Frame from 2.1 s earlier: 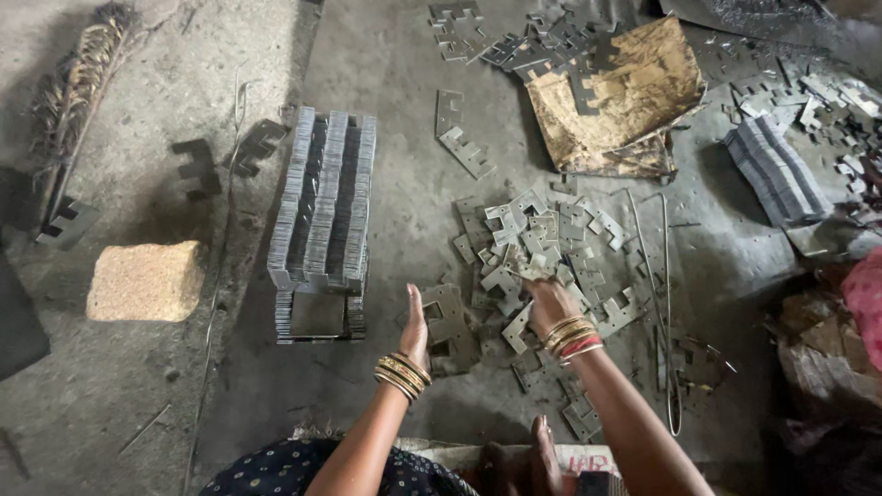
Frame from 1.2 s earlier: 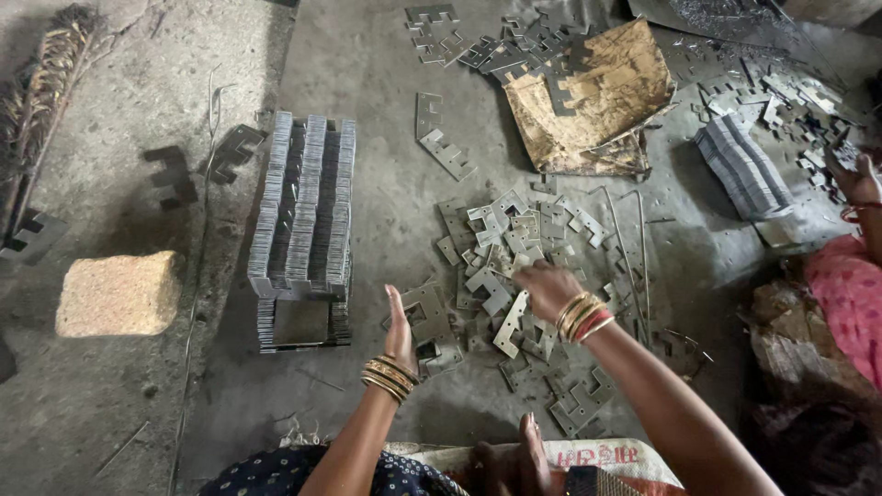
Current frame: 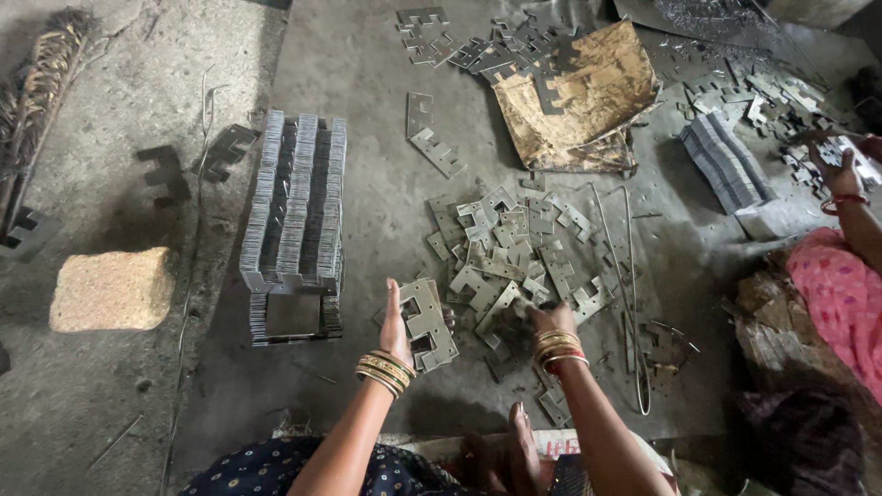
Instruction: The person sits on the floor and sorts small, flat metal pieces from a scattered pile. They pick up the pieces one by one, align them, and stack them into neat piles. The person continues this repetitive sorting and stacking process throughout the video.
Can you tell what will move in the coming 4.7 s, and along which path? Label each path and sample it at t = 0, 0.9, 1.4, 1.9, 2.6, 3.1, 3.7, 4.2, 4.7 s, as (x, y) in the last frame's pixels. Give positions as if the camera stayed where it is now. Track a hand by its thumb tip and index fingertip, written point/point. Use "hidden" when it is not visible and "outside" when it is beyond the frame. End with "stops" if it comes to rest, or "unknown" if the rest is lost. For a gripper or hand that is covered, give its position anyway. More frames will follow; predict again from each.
bunch of E-shaped metal plates: (426, 324) (418, 322) (417, 325) (420, 317) (411, 310) (407, 316) (412, 320) (429, 321) (410, 327)
left hand: (386, 284)/(407, 289) (388, 287)/(387, 282) (383, 288)/(387, 281) (392, 293)/(404, 285) (381, 283)/(389, 283) (385, 291)/(398, 278) (391, 300)/(394, 292) (397, 300)/(414, 296) (404, 308)/(419, 297)
right hand: (528, 311)/(546, 319) (495, 288)/(501, 262) (501, 272)/(489, 251) (501, 330)/(485, 313) (484, 342)/(476, 324) (478, 320)/(486, 305) (479, 300)/(481, 281) (517, 272)/(526, 246) (510, 274)/(507, 254)

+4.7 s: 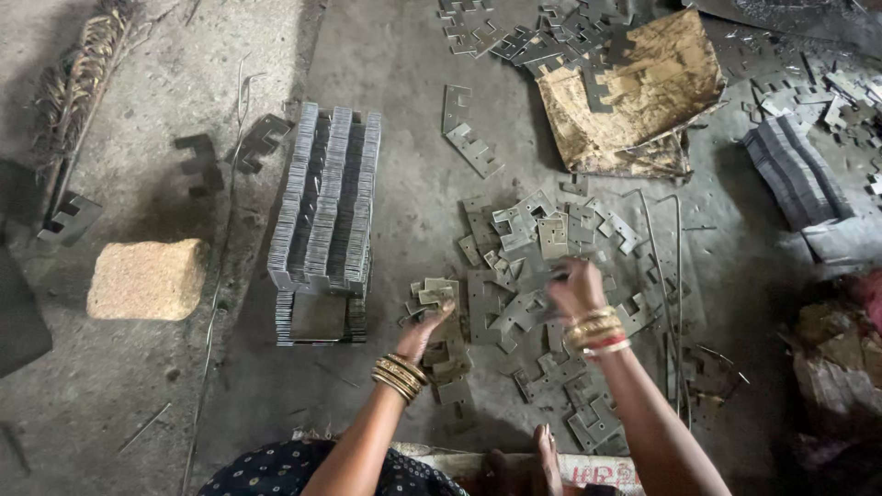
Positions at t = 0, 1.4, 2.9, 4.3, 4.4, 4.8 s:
right hand: (548, 281)/(546, 260) (546, 291)/(541, 274) (536, 313)/(515, 303) (536, 316)/(529, 284) (567, 306)/(570, 287) (630, 324)/(609, 302)

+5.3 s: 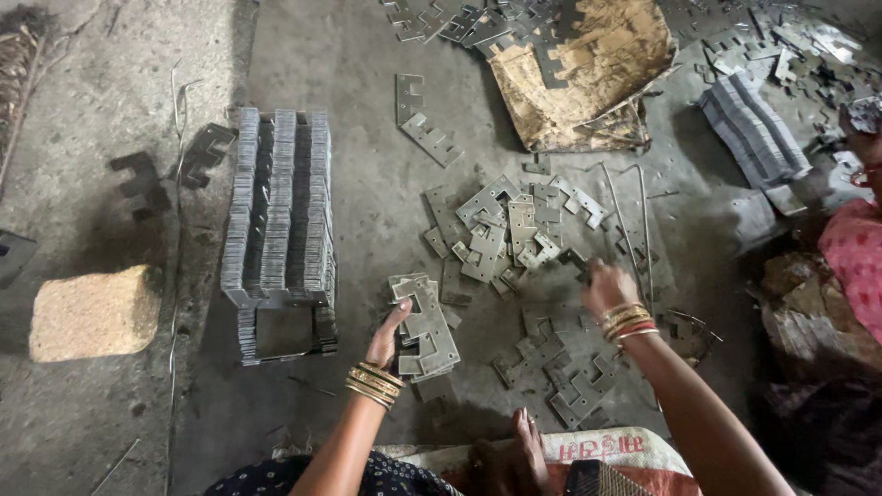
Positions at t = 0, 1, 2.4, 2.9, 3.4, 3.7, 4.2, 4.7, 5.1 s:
bunch of E-shaped metal plates: (426, 328) (421, 330) (387, 318) (353, 325) (356, 338) (370, 340) (397, 353) (441, 377) (436, 380)
dark E-shaped metal plate: (579, 266) (474, 133) stops
left hand: (405, 303)/(418, 300) (405, 309)/(420, 305) (355, 297)/(381, 292) (310, 308)/(339, 296) (319, 321)/(344, 309) (338, 318)/(365, 313) (387, 332)/(403, 325) (428, 400)/(415, 383) (442, 408)/(431, 362)
right hand: (592, 286)/(599, 277) (520, 290)/(525, 281) (431, 387)/(444, 350) (459, 345)/(445, 336) (443, 330)/(442, 324) (406, 318)/(389, 303) (435, 333)/(438, 278) (438, 398)/(431, 342) (443, 402)/(431, 357)

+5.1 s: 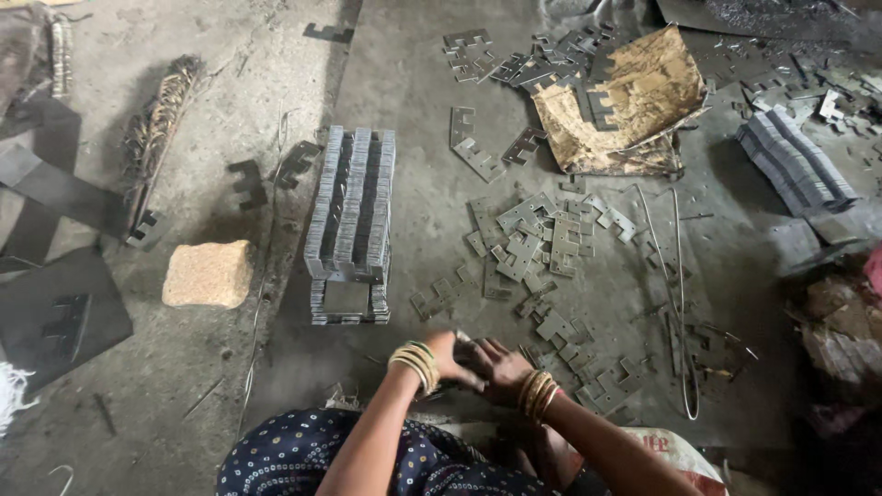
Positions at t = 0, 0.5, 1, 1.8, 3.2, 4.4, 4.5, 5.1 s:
bunch of E-shaped metal plates: (470, 362) (448, 342) (457, 336) (460, 340) (348, 287) hidden hidden hidden
left hand: (474, 385)/(467, 348) (403, 305)/(430, 303) (456, 340)/(437, 313) (422, 348)/(428, 311) (323, 313)/(298, 264) (424, 302)/(428, 312) (412, 292)/(414, 311) (432, 299)/(435, 301)
right hand: (476, 384)/(467, 341) (459, 372)/(471, 311) (468, 359)/(487, 308) (477, 341)/(484, 316) (366, 308)/(388, 267) (477, 333)/(478, 321) (484, 326)/(470, 305) (549, 271)/(526, 242)

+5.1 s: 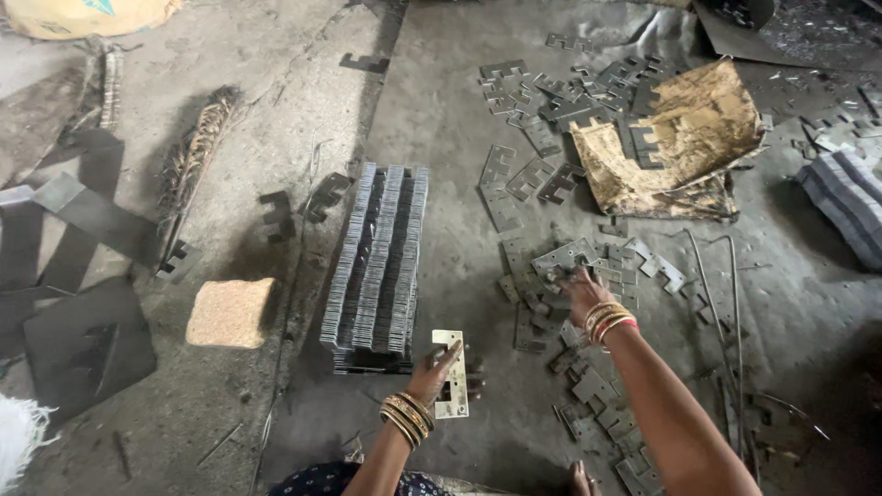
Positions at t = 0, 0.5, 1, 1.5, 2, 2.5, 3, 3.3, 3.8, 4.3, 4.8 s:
bunch of E-shaped metal plates: (449, 373) (448, 364) (445, 363) (448, 365) (446, 364) (454, 376) (457, 370) (464, 370) (468, 369) (460, 366) (475, 373)
left hand: (457, 346)/(460, 345) (457, 341)/(453, 340) (450, 337)/(445, 339) (443, 336)/(445, 341) (435, 335)/(449, 337) (459, 350)/(461, 347) (438, 334)/(446, 336) (449, 335)/(458, 332) (459, 339)/(463, 336) (452, 340)/(467, 345) (451, 333)/(473, 336)
right hand: (583, 313)/(557, 280) (539, 339)/(529, 326) (507, 321)/(507, 297) (537, 369)/(516, 336) (520, 348)/(517, 316) (575, 312)/(566, 288) (615, 317)/(611, 309) (602, 331)/(607, 325) (546, 362)/(523, 337) (533, 351)/(521, 328) (597, 321)/(607, 301)

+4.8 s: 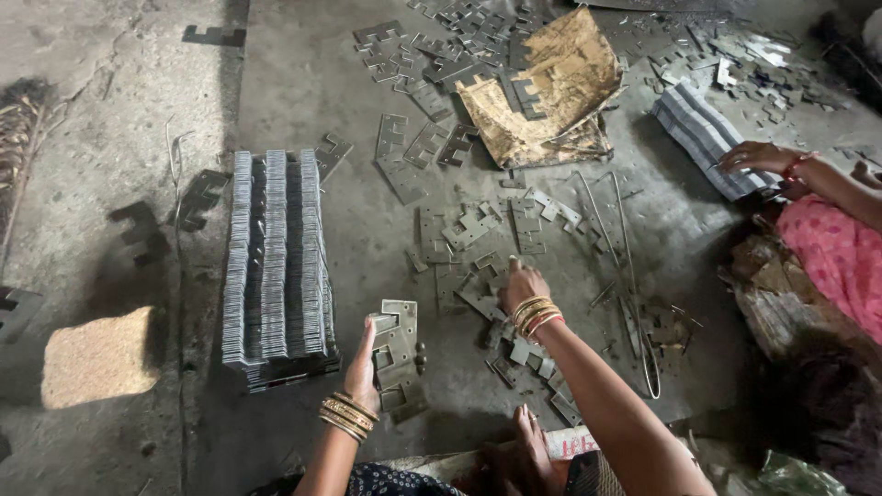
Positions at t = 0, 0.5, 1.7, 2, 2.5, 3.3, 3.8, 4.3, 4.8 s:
bunch of E-shaped metal plates: (400, 358) (390, 353) (385, 357) (379, 351) (382, 356) (380, 357) (393, 355) (371, 348) (373, 353)
left hand: (368, 323)/(393, 321) (352, 324)/(360, 314) (343, 320)/(384, 323) (339, 319)/(387, 326) (340, 319)/(382, 320) (337, 318)/(383, 325) (347, 319)/(388, 324) (324, 314)/(370, 314) (334, 319)/(372, 320)
right hand: (508, 283)/(515, 262) (468, 304)/(471, 280) (422, 253)/(435, 226) (457, 335)/(438, 330) (449, 294)/(451, 279) (471, 362)/(467, 334) (457, 333)/(443, 307) (412, 353)/(430, 343) (425, 329)/(434, 311)

